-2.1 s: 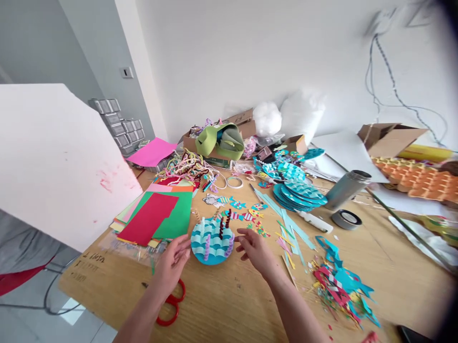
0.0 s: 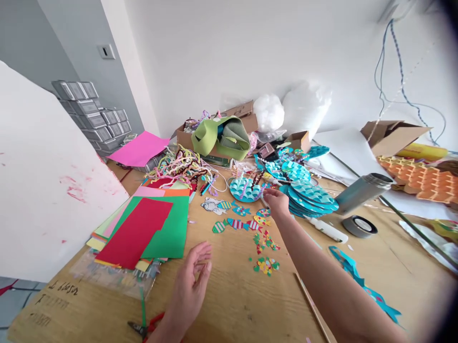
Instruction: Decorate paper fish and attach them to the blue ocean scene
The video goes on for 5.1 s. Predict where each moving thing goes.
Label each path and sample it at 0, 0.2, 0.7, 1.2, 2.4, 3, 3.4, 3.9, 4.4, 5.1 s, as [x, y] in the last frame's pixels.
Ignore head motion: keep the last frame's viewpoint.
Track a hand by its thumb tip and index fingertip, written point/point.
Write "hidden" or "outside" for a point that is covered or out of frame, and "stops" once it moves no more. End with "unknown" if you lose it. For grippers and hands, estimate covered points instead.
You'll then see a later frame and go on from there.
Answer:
green paper fish: [220, 227] [220, 227] [220, 227] [220, 227] [217, 227] [216, 229] [210, 240] [212, 289] stops
long blue paper fish with pink stripes: [237, 224] [237, 224] [237, 224] [237, 224] hidden hidden hidden hidden [231, 220] [238, 302]
left hand: [209, 261]/[208, 245] [208, 261]/[208, 245] [195, 313]/[203, 298] outside/[191, 331] [197, 239]/[204, 229] [192, 240]/[199, 230] [191, 240]/[198, 231] [195, 242]/[202, 234] [198, 244]/[206, 238] [201, 285]/[214, 289]
right hand: [265, 186]/[265, 186] [271, 195]/[270, 192] [259, 283]/[247, 264] [261, 284]/[256, 256] [220, 230]/[217, 222] [217, 235]/[212, 223] [216, 239]/[214, 238] [227, 240]/[225, 240] [234, 218]/[237, 214] [250, 311]/[247, 316]

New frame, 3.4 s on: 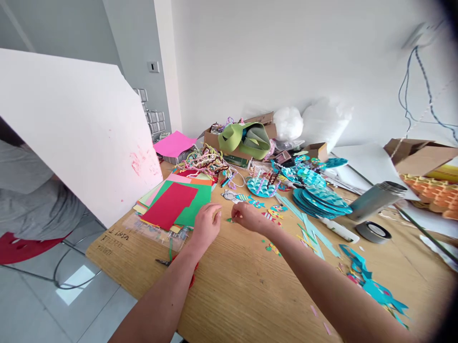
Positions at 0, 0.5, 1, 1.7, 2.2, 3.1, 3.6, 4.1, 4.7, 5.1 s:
green paper fish: [230, 220] [231, 254] stops
long blue paper fish with pink stripes: hidden hidden [248, 211] [252, 268] [253, 274] [258, 279] stops
blue paper fish with fins: [256, 203] [256, 203] [256, 203] [256, 203] [256, 203] [256, 202] [264, 209] [284, 289] [281, 275] [283, 276]
left hand: [218, 212]/[223, 207] [221, 214]/[226, 210] [223, 217]/[229, 214] [223, 248]/[233, 255] [223, 248]/[232, 255] [224, 236]/[233, 242] [230, 238]/[238, 243] [244, 264]/[257, 276] [245, 268]/[258, 281] [244, 269]/[257, 280]
right hand: [235, 219]/[234, 219] [246, 220]/[243, 221] [250, 208]/[253, 206] [263, 274]/[260, 277] [258, 285]/[255, 284] [256, 203]/[258, 198] [270, 210]/[271, 211] [302, 308]/[289, 302] [288, 293]/[286, 296] [285, 233]/[282, 233]

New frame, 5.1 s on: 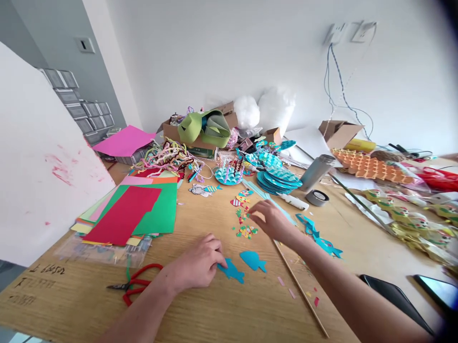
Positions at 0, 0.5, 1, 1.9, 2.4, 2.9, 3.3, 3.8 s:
red paper fish: [235, 202] [236, 202] [231, 212] [218, 234] stops
oval blue paper fish: [245, 192] [245, 192] [245, 192] [245, 196] [246, 199] [248, 201] [248, 196] [215, 207]
left hand: [215, 265]/[229, 272] [216, 267]/[229, 273] [193, 217]/[200, 213] [194, 218]/[202, 217] stops
right hand: [251, 217]/[249, 217] [238, 203]/[236, 200] [221, 222]/[217, 223] [245, 199]/[249, 200] [246, 200]/[249, 200] [248, 197]/[250, 195] [249, 196]/[253, 196] [222, 207]/[219, 211]

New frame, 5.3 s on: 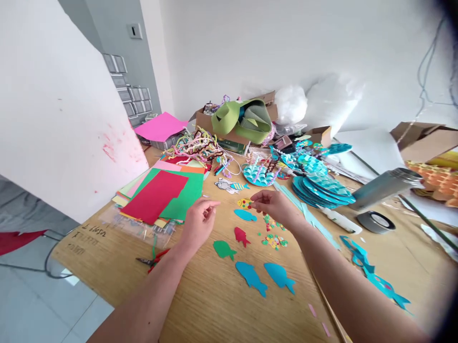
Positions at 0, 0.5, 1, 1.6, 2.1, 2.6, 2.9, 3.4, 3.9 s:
yellow paper fish: [245, 203] [213, 219] [219, 222] [222, 221] stops
wide blue paper fish with yellow stripes: [237, 186] [237, 186] [237, 186] [237, 186] [236, 185] [243, 188] [238, 235] [206, 272] [209, 273]
left hand: [214, 209]/[222, 206] [206, 201]/[211, 194] [211, 224]/[221, 226] [209, 226]/[222, 226] [211, 229]/[224, 232] [211, 230]/[224, 233] [210, 229]/[223, 230] [211, 226]/[223, 227] [209, 224]/[222, 227]
right hand: [249, 204]/[251, 203] [222, 225]/[221, 230] [228, 236]/[225, 239] [245, 188]/[238, 184] [241, 189]/[240, 185] [251, 189]/[250, 189] [246, 238]/[244, 242] [211, 288]/[214, 291] [215, 296]/[215, 293]

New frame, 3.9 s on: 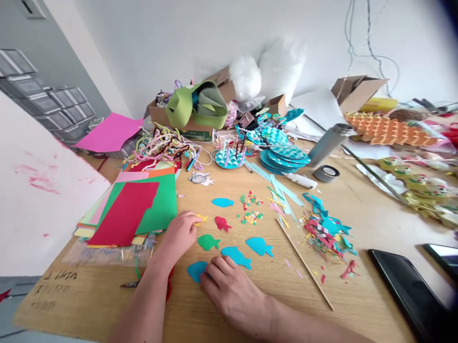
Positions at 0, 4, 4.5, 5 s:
wide blue paper fish with yellow stripes: [198, 272] hidden [209, 276] [209, 276]
thin white tape roll: hidden hidden [206, 150] [225, 185]
left hand: [189, 225]/[204, 222] [210, 156]/[214, 157] [208, 153]/[209, 156] [218, 205]/[227, 203]

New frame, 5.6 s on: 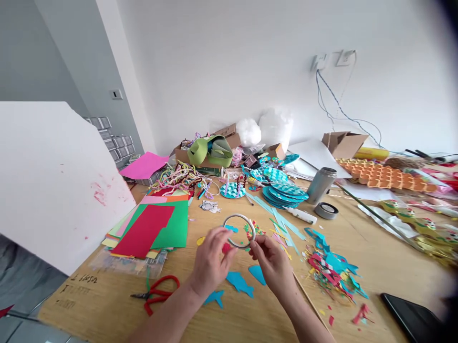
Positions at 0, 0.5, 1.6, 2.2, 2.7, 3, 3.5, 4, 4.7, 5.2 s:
thin white tape roll: [239, 232] [226, 246] [236, 269] [241, 259] [233, 259] [210, 235] [101, 245] [190, 235] [216, 245] [215, 246]
red scissors: [157, 293] [157, 293] [157, 293] [157, 293] [157, 293] [157, 293] [156, 297] [230, 256] [238, 276] [239, 275]
left hand: [230, 245]/[232, 232] [238, 251]/[232, 227] [246, 267]/[244, 253] [249, 262]/[246, 250] [245, 259]/[241, 255] [218, 233]/[216, 233] [92, 250]/[86, 247] [193, 230]/[191, 232] [220, 241]/[216, 244] [220, 242]/[216, 245]
right hand: [251, 241]/[248, 244] [236, 266]/[232, 269] [249, 256]/[248, 263] [251, 254]/[249, 261] [251, 258]/[248, 260] [233, 275]/[231, 273] [158, 299]/[156, 300] [218, 262]/[221, 262] [226, 271]/[235, 278] [226, 269]/[234, 277]

